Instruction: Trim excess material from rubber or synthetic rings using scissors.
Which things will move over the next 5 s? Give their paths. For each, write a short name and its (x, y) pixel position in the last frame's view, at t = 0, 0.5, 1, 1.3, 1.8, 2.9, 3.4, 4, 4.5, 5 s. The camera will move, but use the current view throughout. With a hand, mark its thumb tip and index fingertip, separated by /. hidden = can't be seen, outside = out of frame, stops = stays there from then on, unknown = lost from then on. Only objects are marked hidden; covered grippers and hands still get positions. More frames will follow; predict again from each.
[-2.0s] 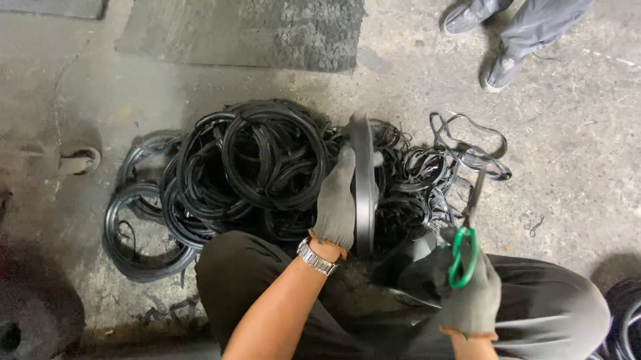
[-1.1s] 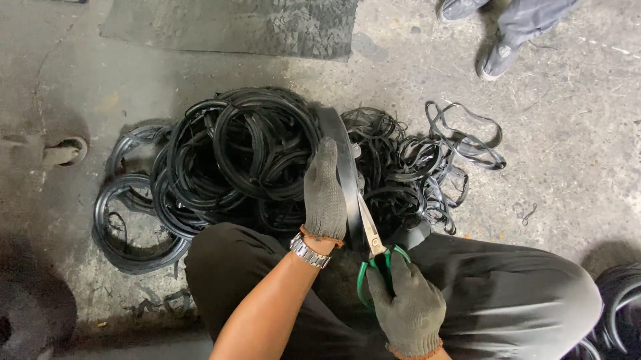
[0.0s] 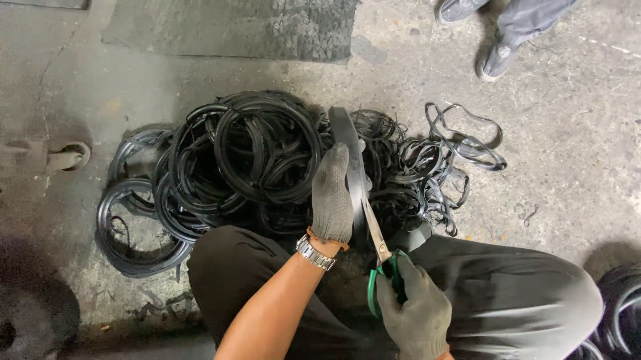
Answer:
green-handled scissors: (384, 255) (381, 211) (452, 177) (450, 179) (480, 191) (503, 175) (468, 170) (407, 257) (391, 251) (410, 213)
smooth black rubber ring: (351, 178) (349, 175) (352, 178) (351, 182) (371, 179) (390, 190) (396, 218) (352, 176) (350, 176) (358, 172)
left hand: (341, 151)/(357, 146) (341, 153)/(361, 151) (304, 147)/(328, 166) (242, 170)/(291, 203) (256, 158)/(294, 173) (287, 220)/(325, 194) (387, 173)/(425, 197) (346, 149)/(374, 149) (339, 148)/(364, 154) (367, 169)/(385, 154)
right hand: (381, 276)/(399, 258) (378, 232)/(398, 218) (431, 179)/(433, 190) (444, 180)/(421, 186) (474, 197)/(446, 188) (482, 186)/(480, 174) (445, 190)/(464, 172) (400, 281)/(417, 252) (384, 275)/(408, 249) (406, 241)/(421, 226)

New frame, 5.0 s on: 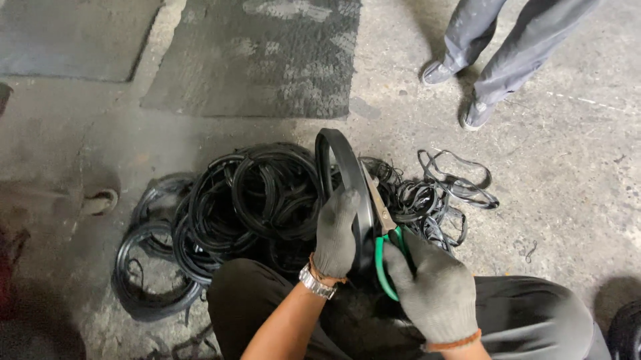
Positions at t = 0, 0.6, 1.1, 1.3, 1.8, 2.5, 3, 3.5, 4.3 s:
green-handled scissors: (388, 228) (388, 250) (390, 266) (381, 264) (376, 262) (361, 320) (364, 357) outside (517, 343)
smooth black rubber ring: (346, 198) (366, 207) (347, 201) (342, 205) (340, 206) (339, 213) (328, 211) (328, 213) (391, 275)
left hand: (351, 194)/(366, 185) (362, 197)/(384, 181) (336, 181)/(361, 181) (332, 186)/(345, 180) (328, 189)/(350, 192) (327, 184)/(345, 184) (309, 178)/(327, 181) (310, 178)/(329, 184) (340, 274)/(362, 271)
right hand: (385, 250)/(398, 241) (367, 276)/(383, 257) (387, 285)/(403, 269) (377, 285)/(399, 264) (370, 281)/(392, 266) (370, 334)/(366, 311) outside outside/(370, 343) (497, 331)/(468, 329)

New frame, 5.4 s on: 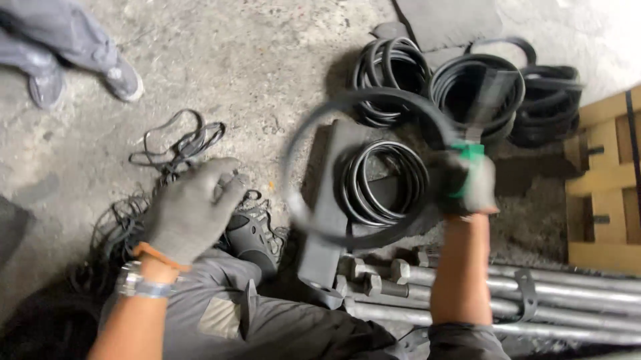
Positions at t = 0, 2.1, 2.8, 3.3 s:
green-handled scissors: (471, 142) (123, 198) (204, 263) (113, 228)
black rubber ring with ragged edges: hidden (130, 288) outside outside
left hand: (238, 179)/(228, 166) (113, 260)/(103, 263) outside outside
right hand: (453, 154)/(448, 154) (122, 217)/(150, 185) (221, 237)/(230, 228) (123, 242)/(156, 217)

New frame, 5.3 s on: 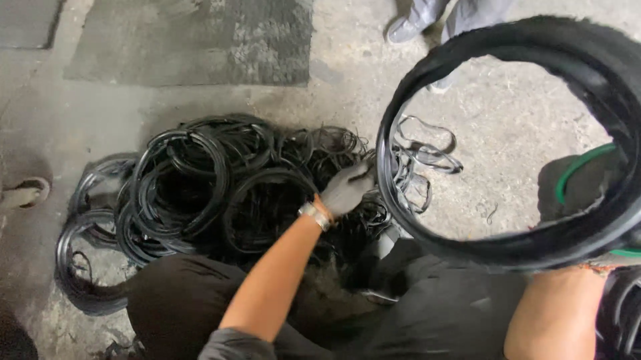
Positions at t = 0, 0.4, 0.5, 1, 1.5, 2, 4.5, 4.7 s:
green-handled scissors: hidden (629, 176) outside (607, 189) (459, 159) (332, 167) hidden hidden
black rubber ring with ragged edges: hidden (548, 158) (568, 152) (490, 151) (370, 166) (369, 162) (248, 215) (247, 188)
left hand: (375, 183)/(377, 166) (348, 217)/(347, 218) (332, 225)/(330, 216) (350, 138)/(369, 149) (292, 147)/(279, 167) (307, 148)/(299, 162) (265, 164)/(239, 175) (274, 149)/(254, 153)

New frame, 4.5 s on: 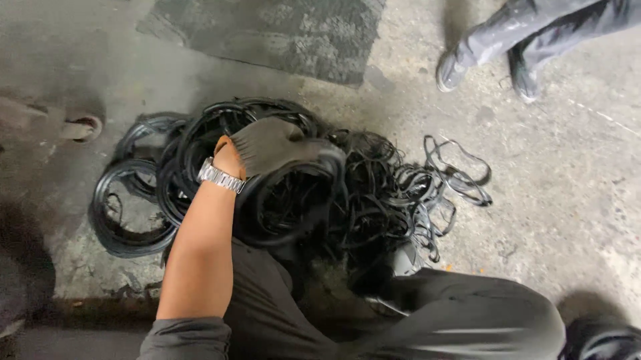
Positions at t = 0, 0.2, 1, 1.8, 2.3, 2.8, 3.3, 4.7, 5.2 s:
green-handled scissors: hidden hidden (414, 128) (571, 165) (565, 236) (477, 203) (484, 138) (622, 122) (597, 132)
black rubber ring with ragged edges: (292, 195) (297, 170) (383, 171) (362, 170) (311, 87) (263, 37) (405, 179) (482, 103) (489, 141)
thin black rubber strip: hidden hidden hidden (504, 157) (501, 183) hidden hidden hidden hidden
left hand: (320, 150)/(291, 156) (331, 138)/(308, 138) (351, 112)/(362, 141) (310, 112)/(320, 138) (173, 69)/(224, 87) (160, 68)/(224, 81) (341, 149)/(348, 183) (291, 99)/(278, 118) (164, 48)/(185, 51)

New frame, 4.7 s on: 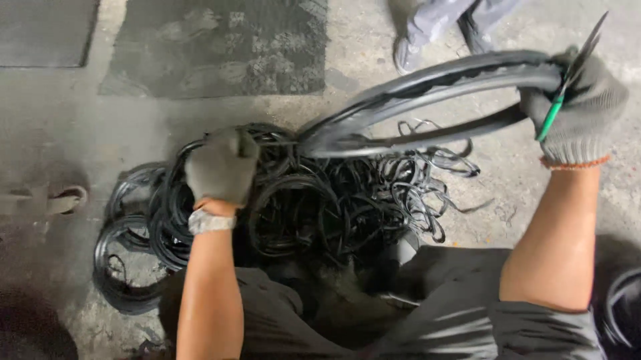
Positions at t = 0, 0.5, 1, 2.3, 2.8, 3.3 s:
green-handled scissors: (563, 92) (544, 106) (528, 118) (506, 77) (519, 87) (391, 123)
black rubber ring with ragged edges: (426, 105) (446, 137) (464, 163) (388, 102) (404, 93) (306, 126)
left hand: (253, 141)/(246, 161) (119, 130)/(139, 127) (312, 196)/(319, 188) (350, 129)/(338, 130) (266, 99)/(278, 106) (150, 7)/(143, 41)

